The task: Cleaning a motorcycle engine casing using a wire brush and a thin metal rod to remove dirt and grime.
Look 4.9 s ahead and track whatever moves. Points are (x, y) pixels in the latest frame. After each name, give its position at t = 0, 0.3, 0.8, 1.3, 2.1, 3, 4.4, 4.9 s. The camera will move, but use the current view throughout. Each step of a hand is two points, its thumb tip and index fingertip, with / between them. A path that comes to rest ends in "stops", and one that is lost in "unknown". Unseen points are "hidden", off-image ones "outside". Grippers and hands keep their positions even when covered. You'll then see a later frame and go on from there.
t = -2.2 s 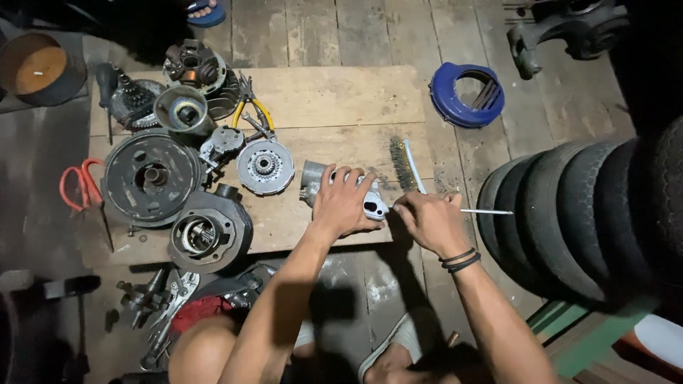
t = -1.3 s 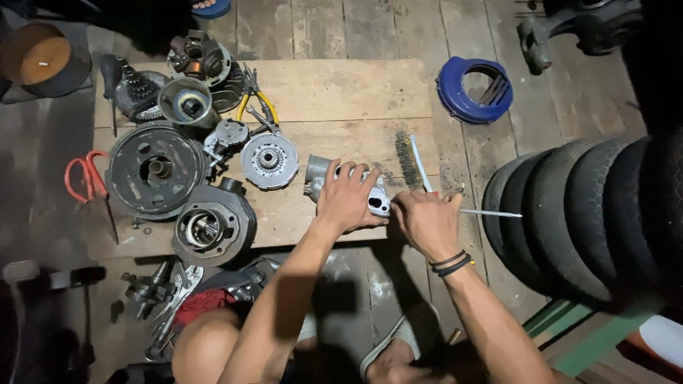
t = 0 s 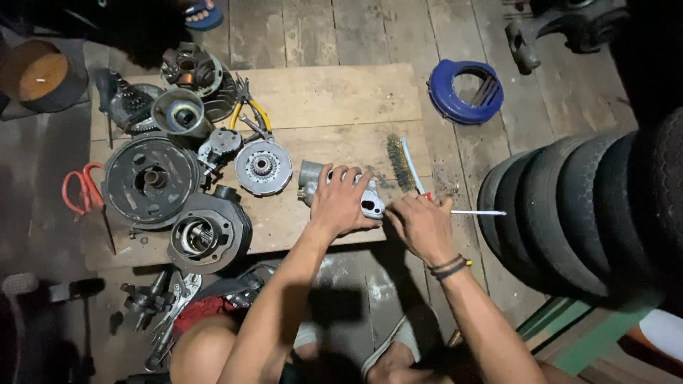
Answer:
grey metal engine casing: (341, 191) (342, 191) (384, 214) (373, 226) (344, 214) (331, 208) stops
thin metal rod: (448, 211) (444, 235) (433, 289) (451, 316) (443, 253) (405, 221) (428, 256) (435, 262)
left hand: (378, 224)/(370, 175) (377, 224)/(369, 174) (427, 276)/(407, 189) (445, 304)/(422, 205) (398, 259)/(410, 218) (365, 239)/(361, 185) (366, 231)/(353, 186) (367, 230)/(352, 186)
right hand: (389, 213)/(394, 214) (406, 220)/(403, 213) (440, 245)/(443, 222) (461, 272)/(456, 224) (421, 259)/(429, 214) (408, 226)/(402, 217) (380, 225)/(379, 224) (381, 228)/(384, 228)

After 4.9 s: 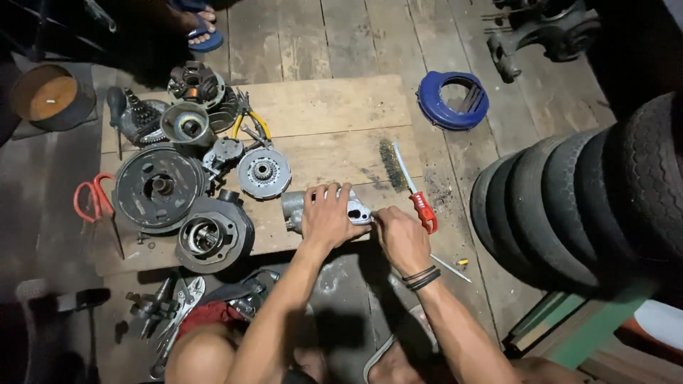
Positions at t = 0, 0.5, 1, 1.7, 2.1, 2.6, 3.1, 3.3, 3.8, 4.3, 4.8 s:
grey metal engine casing: (327, 211) (326, 211) (326, 210) (325, 211) (326, 210) (325, 211) (328, 210) (363, 205) (367, 227) (318, 219) (317, 202)
thin metal rod: (429, 254) (423, 247) (423, 246) (427, 246) (430, 229) (425, 190) (480, 224) (449, 230) hidden hidden hidden
left hand: (364, 228)/(347, 187) (362, 229)/(349, 187) (362, 230)/(348, 187) (365, 229)/(348, 186) (364, 228)/(348, 186) (363, 228)/(348, 186) (350, 232)/(350, 184) (358, 238)/(363, 170) (386, 267)/(359, 190) (322, 194)/(291, 177) (281, 179)/(276, 167)
right hand: (377, 224)/(380, 224) (374, 221)/(374, 222) (375, 222)/(378, 223) (381, 224)/(379, 217) (376, 220)/(376, 218) (378, 213)/(374, 211) (435, 189)/(430, 181) (423, 180)/(422, 170) (377, 199)/(375, 187) (342, 181)/(341, 167) (340, 182)/(331, 170)

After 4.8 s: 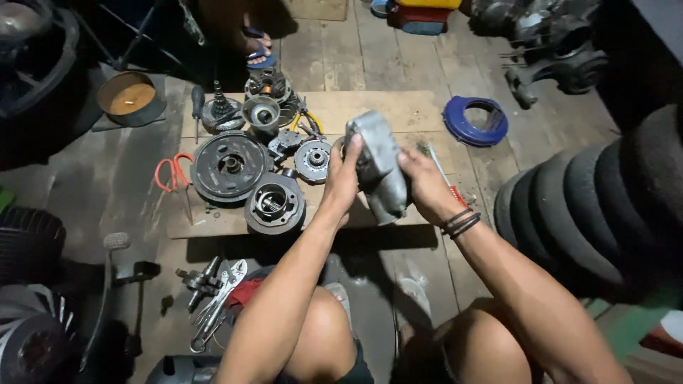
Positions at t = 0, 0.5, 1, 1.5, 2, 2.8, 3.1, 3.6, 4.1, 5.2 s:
grey metal engine casing: (377, 166) (389, 153) (387, 161) (372, 169) (397, 182) (400, 187) stops
red-handled wire brush: (443, 176) (443, 176) (444, 175) (422, 178) (449, 171) (426, 158) (432, 187) (436, 184) (439, 188) (426, 196)
left hand: (362, 132)/(345, 137) (408, 173)/(360, 128) (403, 182)/(364, 141) (384, 189)/(350, 152) (413, 198)/(376, 166) (417, 211)/(377, 177) (416, 211)/(377, 178) stops
right hand: (396, 152)/(387, 145) (405, 163)/(399, 169) (448, 194)/(460, 187) (428, 202)/(434, 192) (453, 193)/(455, 185) (432, 181)/(426, 162) (438, 215)/(432, 192) (442, 213)/(437, 193) (447, 217)/(442, 197) (445, 229)/(430, 203)

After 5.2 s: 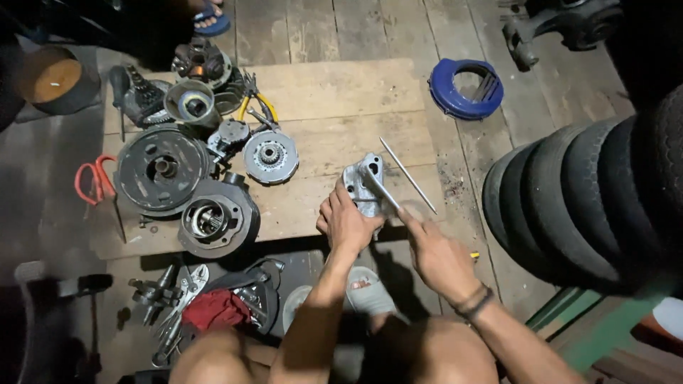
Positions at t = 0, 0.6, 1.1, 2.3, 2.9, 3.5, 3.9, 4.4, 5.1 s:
thin metal rod: (409, 176) (409, 176) (409, 176) (409, 176) (409, 176) (409, 176) (409, 176) (409, 176) (390, 170)
red-handled wire brush: (394, 205) (381, 180) (381, 191) (360, 141) (362, 142) (395, 129) (429, 188) (402, 153) (411, 156)
right hand: (416, 242)/(399, 211) (401, 214)/(388, 193) (411, 225)/(387, 197) (391, 172)/(371, 144) (393, 173)/(373, 145) (412, 163)/(412, 133) (443, 218)/(452, 203) (411, 171)/(419, 161) (404, 175)/(412, 170)

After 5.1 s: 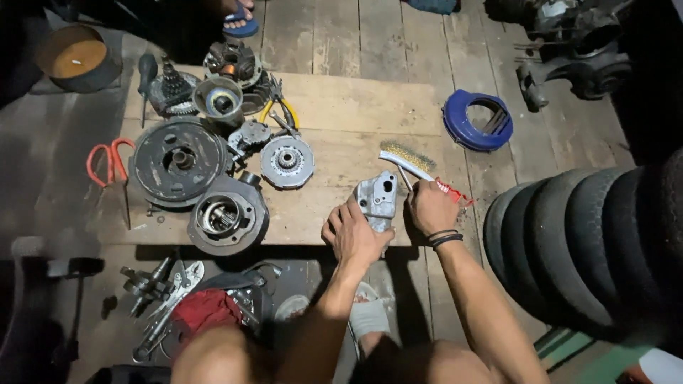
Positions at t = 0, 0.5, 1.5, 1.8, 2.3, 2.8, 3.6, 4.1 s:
thin metal rod: (411, 189) (443, 216) (437, 240) (435, 237) (434, 235) (432, 233) stops
left hand: (392, 228)/(352, 200) (389, 236)/(356, 194) (376, 234)/(371, 187) (374, 234)/(373, 190) (376, 233)/(371, 188) (373, 234)/(368, 185) stops
right hand: (414, 196)/(421, 191) (441, 207)/(439, 200) (403, 207)/(399, 197) (403, 210)/(399, 202) (400, 222)/(395, 213) (399, 217)/(395, 208) (394, 217)/(394, 210) (397, 209)/(403, 208)

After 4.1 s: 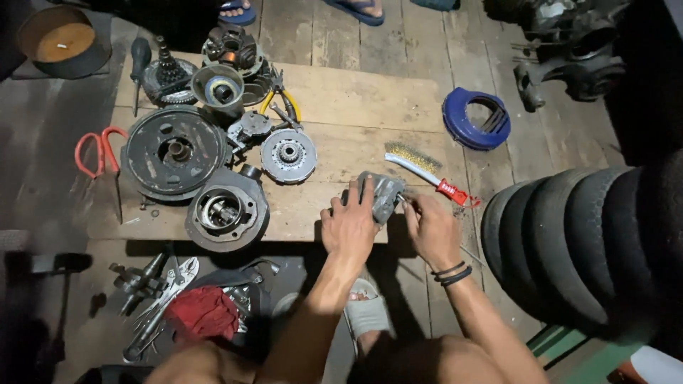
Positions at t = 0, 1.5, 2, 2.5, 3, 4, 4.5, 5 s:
grey metal engine casing: (378, 196) (372, 196) (372, 196) (374, 197) (377, 200) (375, 194) (379, 187) (438, 197)
thin metal rod: (440, 229) (453, 205) (455, 200) (469, 196) (547, 256) (510, 261) (532, 231) (561, 233)
left hand: (378, 229)/(368, 179) (377, 230)/(369, 181) (376, 228)/(369, 180) (378, 230)/(372, 182) (374, 232)/(367, 180) (376, 230)/(356, 173) (391, 221)/(354, 165) (445, 212)/(435, 189)
right hand: (402, 205)/(408, 204) (394, 203)/(400, 201) (395, 199)/(399, 199) (408, 184)/(414, 187) (462, 221)/(494, 244) (514, 233)/(509, 238) (540, 248)/(536, 249) (584, 258)/(576, 245)

